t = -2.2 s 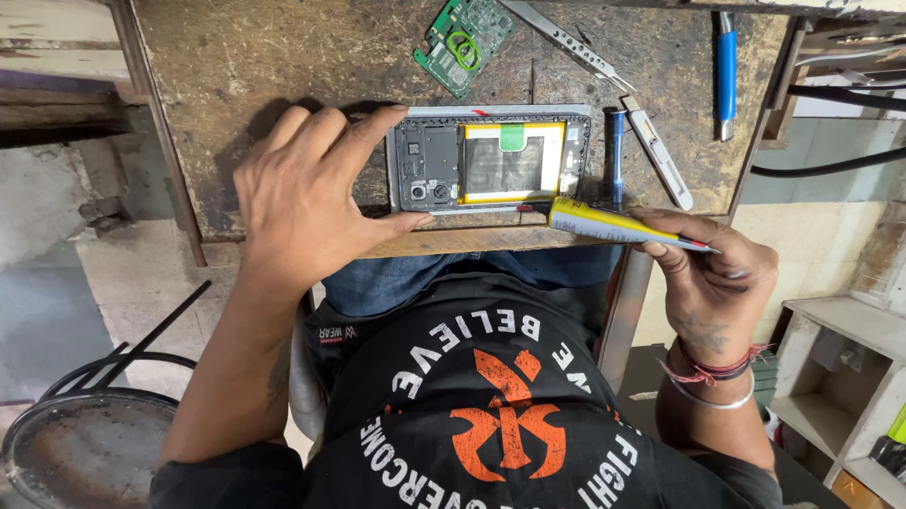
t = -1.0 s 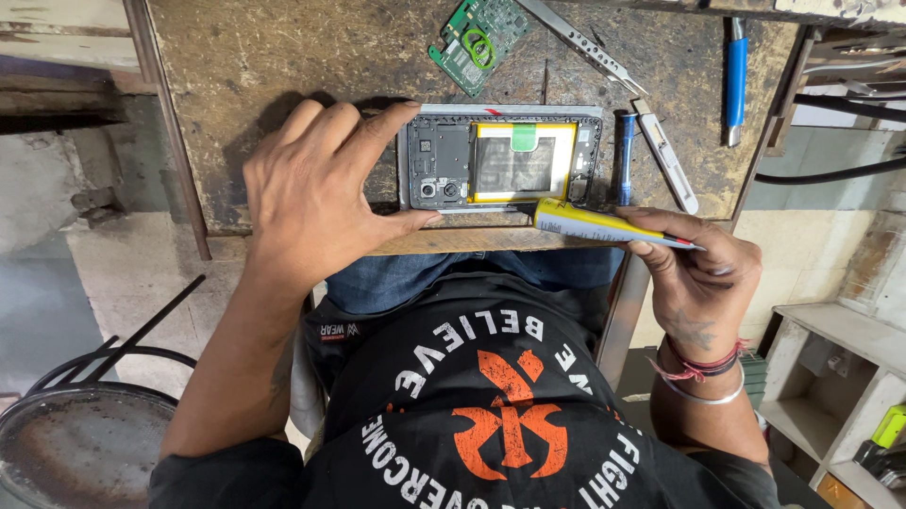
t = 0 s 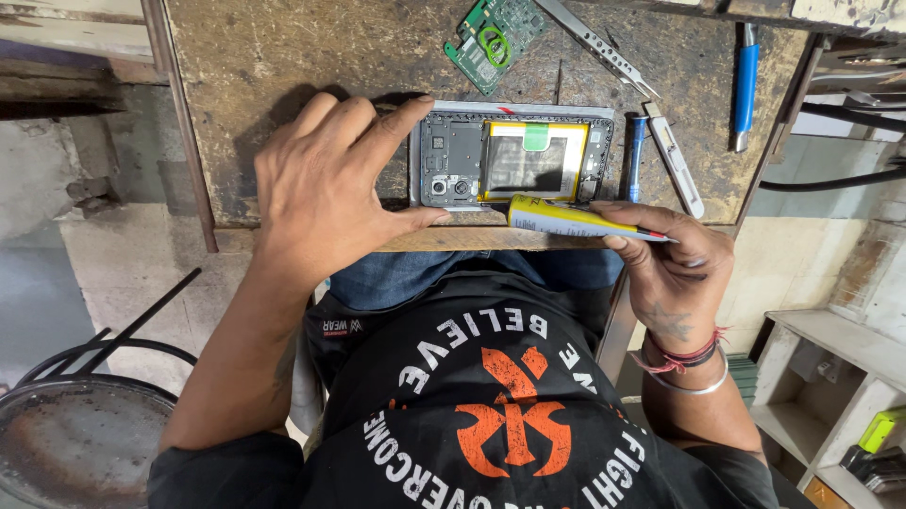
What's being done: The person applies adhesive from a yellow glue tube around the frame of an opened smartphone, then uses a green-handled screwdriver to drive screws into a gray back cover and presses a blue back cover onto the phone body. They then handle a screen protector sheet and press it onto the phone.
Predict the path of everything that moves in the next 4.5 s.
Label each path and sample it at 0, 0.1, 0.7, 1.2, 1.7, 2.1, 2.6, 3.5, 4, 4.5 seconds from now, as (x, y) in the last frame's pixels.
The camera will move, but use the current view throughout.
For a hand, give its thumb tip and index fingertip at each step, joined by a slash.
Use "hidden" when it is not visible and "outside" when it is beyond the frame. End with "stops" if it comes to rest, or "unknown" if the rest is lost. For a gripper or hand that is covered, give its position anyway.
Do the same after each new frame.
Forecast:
yellow glue tube: (572, 222) (569, 222) (560, 221) (551, 219) (545, 216) (537, 215) (526, 216) (518, 209) (518, 200) (522, 188)
right hand: (610, 232)/(615, 217) (608, 233)/(612, 217) (596, 231)/(600, 214) (588, 229)/(592, 212) (581, 225)/(586, 209) (572, 227)/(577, 210) (566, 226)/(568, 207) (557, 218)/(563, 201) (556, 209)/(560, 191) (559, 198)/(564, 179)

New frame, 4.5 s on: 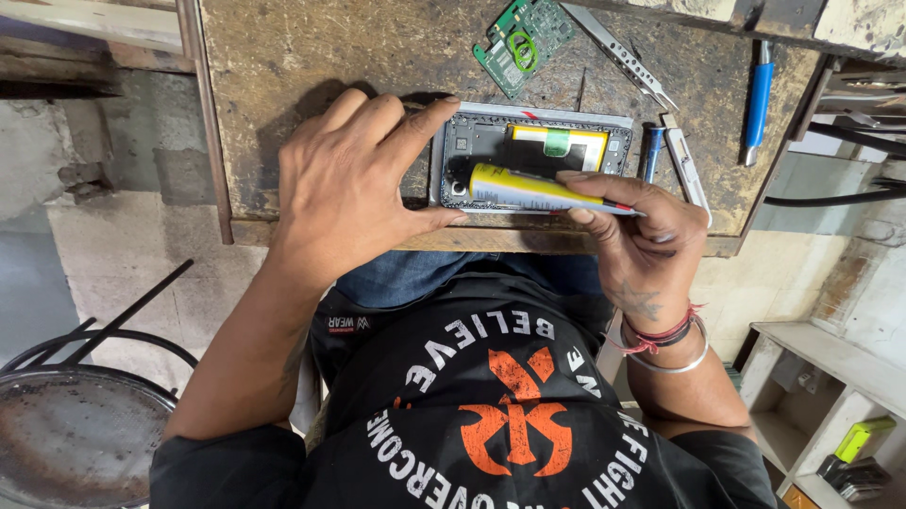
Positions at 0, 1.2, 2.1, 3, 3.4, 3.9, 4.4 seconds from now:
yellow glue tube: (537, 192) (540, 165) (549, 146) (540, 208) (505, 276) (527, 263) (488, 248)
left hand: (454, 224)/(448, 102) (454, 223)/(451, 102) (453, 225)/(449, 104) (478, 219)/(497, 175) (480, 257)/(505, 249) (364, 174)/(422, 167) (529, 238)/(544, 190)
right hand: (574, 203)/(578, 185) (576, 179)/(583, 156) (584, 159)/(592, 136) (567, 209)/(558, 184) (526, 265)/(500, 259) (548, 291)/(521, 269) (539, 282)/(543, 247)

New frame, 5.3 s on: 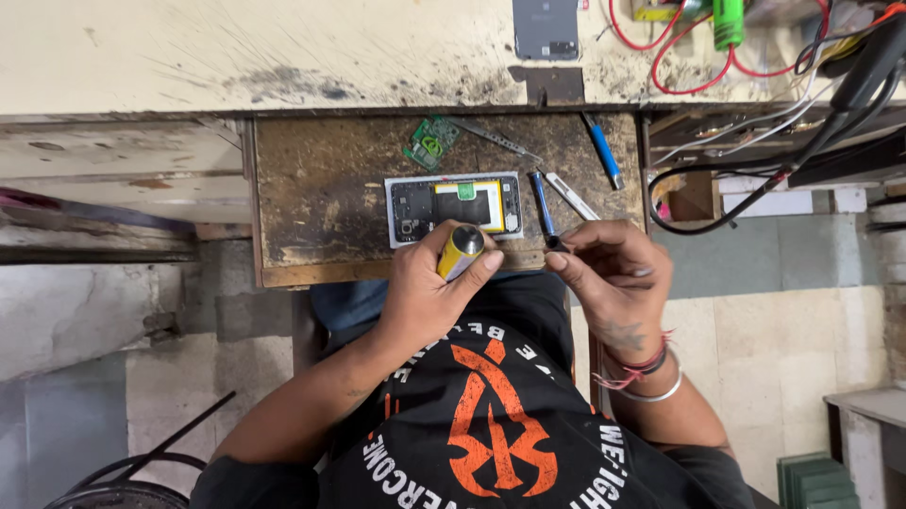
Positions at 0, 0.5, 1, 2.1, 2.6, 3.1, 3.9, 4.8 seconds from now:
yellow glue tube: (457, 254) (463, 277) (467, 282) (463, 269) (379, 126) (330, 15) (337, 4) (305, 54)
small black glue cap: (553, 243) (528, 263) (528, 267) (501, 262) (436, 112) outside outside outside
gray phone back cover: (545, 25) (545, 25) (545, 25) hidden hidden (536, 22) outside outside
left hand: (497, 256)/(486, 246) (503, 278)/(471, 263) (500, 285)/(470, 271) (480, 276)/(452, 254) (394, 146)/(366, 111) (331, 49)/outside (372, 58)/(358, 8) outside
right hand: (553, 258)/(567, 240) (527, 265)/(531, 257) (529, 273)/(536, 266) (503, 265)/(533, 263) (561, 142)/(570, 158) (508, 54)/(576, 8) (532, 32)/(543, 24) unknown

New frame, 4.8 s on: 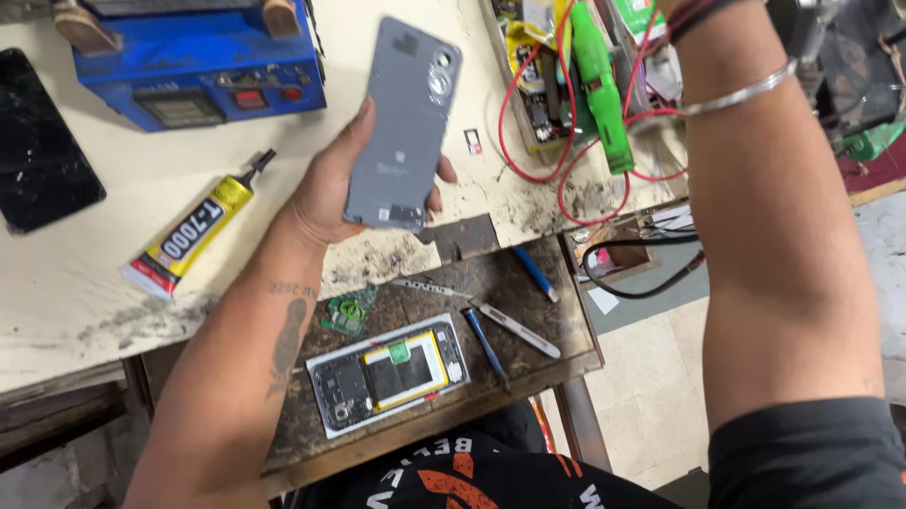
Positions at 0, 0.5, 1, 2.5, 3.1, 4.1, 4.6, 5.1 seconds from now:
gray phone back cover: (403, 124) (398, 116) (399, 115) (399, 438) (383, 456) stops
green-handled corded screwdriver: (599, 88) (599, 88) (599, 88) (502, 392) (495, 396) (497, 395) (500, 379) (500, 369)
left hand: (359, 97)/(433, 114) (366, 106)/(450, 132) (371, 108)/(454, 142) (357, 391)/(418, 351) (349, 423)/(390, 354) (349, 428)/(389, 359) (350, 436)/(388, 363) (347, 439)/(381, 363)

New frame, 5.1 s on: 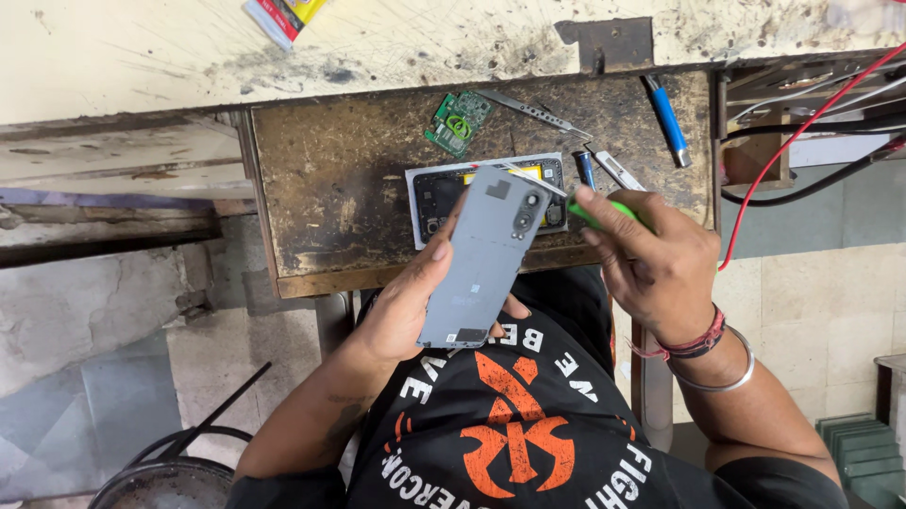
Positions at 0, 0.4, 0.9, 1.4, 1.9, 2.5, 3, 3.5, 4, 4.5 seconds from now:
gray phone back cover: (484, 257) (473, 244) (475, 270) (473, 272) (474, 273) (470, 271) (472, 274) (473, 275) (466, 262) (463, 268)
green-handled corded screwdriver: (612, 213) (600, 230) (609, 232) (616, 227) (609, 227) (613, 229) stops
left hand: (441, 243)/(478, 190) (433, 236)/(503, 208) (425, 233)/(482, 174) (421, 232)/(485, 177) (424, 230)/(488, 180) (417, 232)/(483, 177) (421, 233)/(485, 181) (423, 235)/(488, 182) (417, 237)/(482, 186) (422, 236)/(477, 174)
right hand: (588, 234)/(580, 195) (584, 244)/(579, 205) (581, 243)/(567, 212) (586, 240)/(575, 208) (581, 240)/(568, 211) (583, 243)/(573, 211) stops

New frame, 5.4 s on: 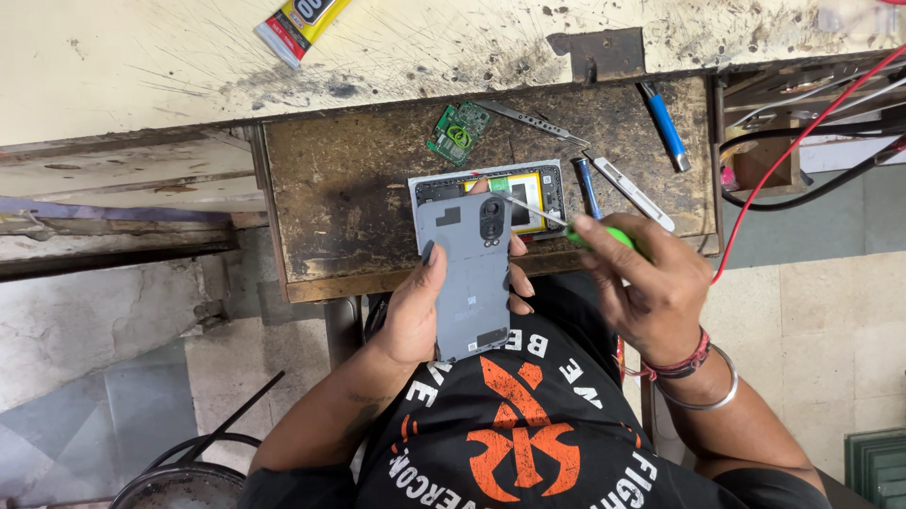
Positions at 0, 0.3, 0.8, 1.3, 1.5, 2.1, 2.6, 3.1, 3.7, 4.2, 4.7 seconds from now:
gray phone back cover: (467, 274) (467, 275) (456, 252) (445, 239) (448, 244) (456, 255) (453, 254) (448, 249) (509, 305) (469, 216) (440, 220)
green-handled corded screwdriver: (612, 239) (610, 237) (610, 245) (602, 265) (606, 260) (606, 253) (606, 253) (601, 255) (592, 247) (596, 243) (575, 260)
left hand: (428, 243)/(480, 186) (426, 243)/(479, 186) (422, 227)/(472, 210) (457, 229)/(456, 215) (462, 233)/(458, 219) (466, 240)/(464, 223) (468, 241)/(464, 226) (461, 238)/(459, 223) (518, 314)/(504, 262) (455, 207)/(445, 181) (458, 218)/(469, 206)
right hand: (586, 248)/(579, 215) (581, 247)/(576, 214) (584, 257)/(578, 225) (577, 280)/(563, 252) (583, 272)/(567, 244) (583, 267)/(567, 241) (583, 269)/(568, 241) (577, 271)/(565, 242) (564, 269)/(565, 217) (556, 263)/(572, 248) (564, 267)/(569, 236)

